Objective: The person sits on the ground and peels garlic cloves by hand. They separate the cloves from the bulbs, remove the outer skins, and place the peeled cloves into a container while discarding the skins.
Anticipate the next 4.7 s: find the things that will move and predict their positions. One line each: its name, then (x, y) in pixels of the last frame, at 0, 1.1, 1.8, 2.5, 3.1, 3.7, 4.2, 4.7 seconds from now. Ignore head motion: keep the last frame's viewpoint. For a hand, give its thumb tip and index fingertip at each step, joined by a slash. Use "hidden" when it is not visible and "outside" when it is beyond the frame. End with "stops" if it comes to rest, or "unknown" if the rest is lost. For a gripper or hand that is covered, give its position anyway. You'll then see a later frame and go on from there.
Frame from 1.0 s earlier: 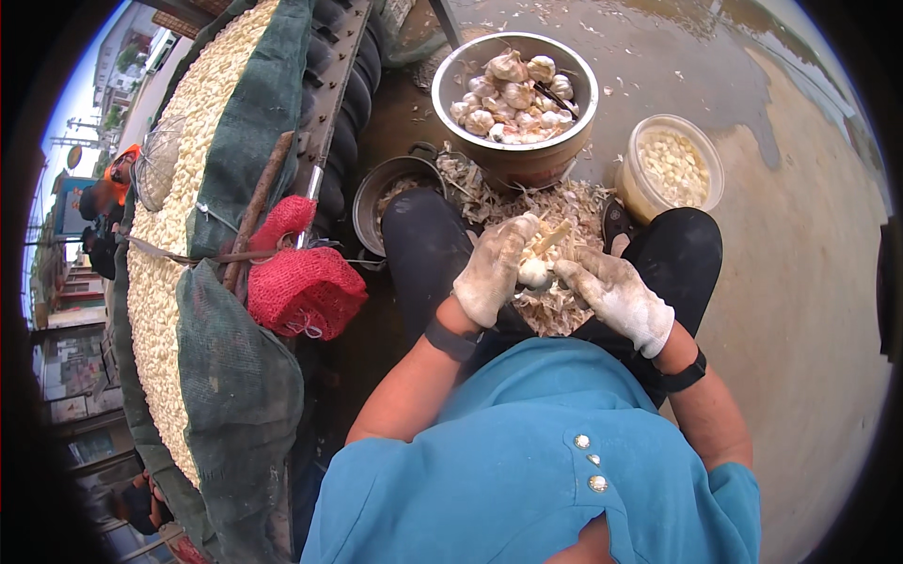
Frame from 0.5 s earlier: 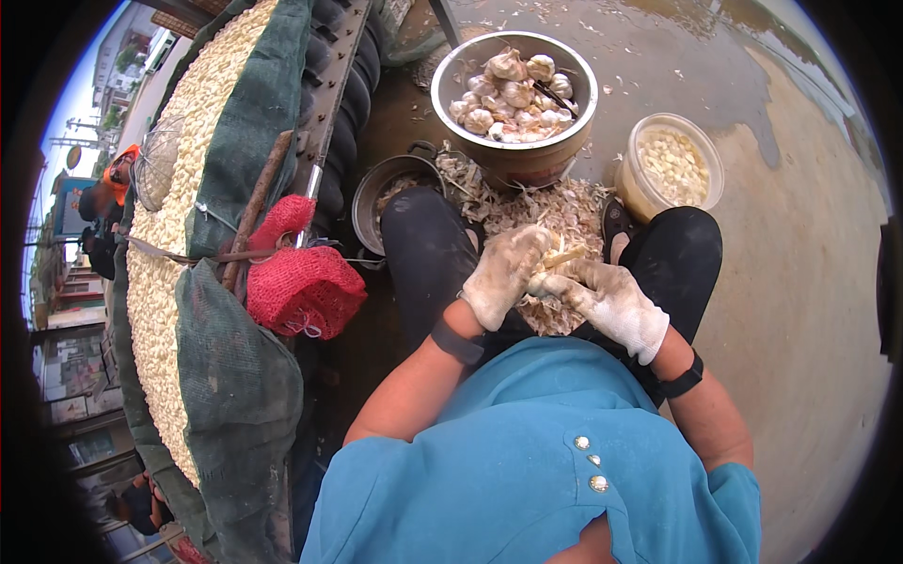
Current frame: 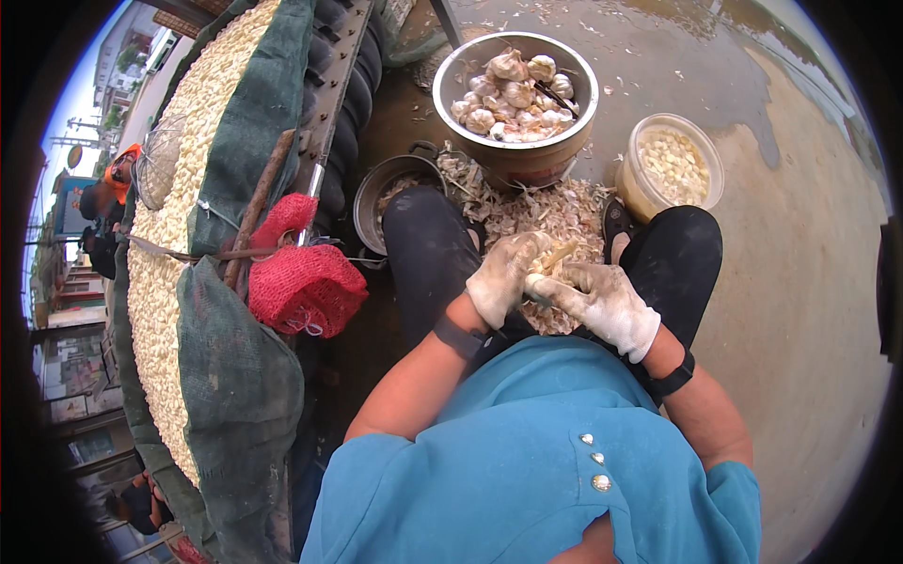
partly peeled garlic bulb with stem: (542, 274) (542, 262) (549, 258) (538, 260) (533, 286) (539, 306) (552, 281) hidden
left hand: (547, 274)/(549, 248) (535, 230)/(536, 230) (537, 239)/(542, 239) (514, 236)/(542, 242) (509, 247)/(546, 251) (548, 293)/(554, 265) (557, 247)/(570, 242) (555, 248)/(553, 222)
right hand: (545, 292)/(549, 282) (561, 270)/(553, 267) (552, 276)/(546, 272) (544, 307)/(549, 298) (563, 284)/(561, 283) (555, 312)/(555, 309) (571, 279)/(570, 297) (556, 243)/(556, 268)

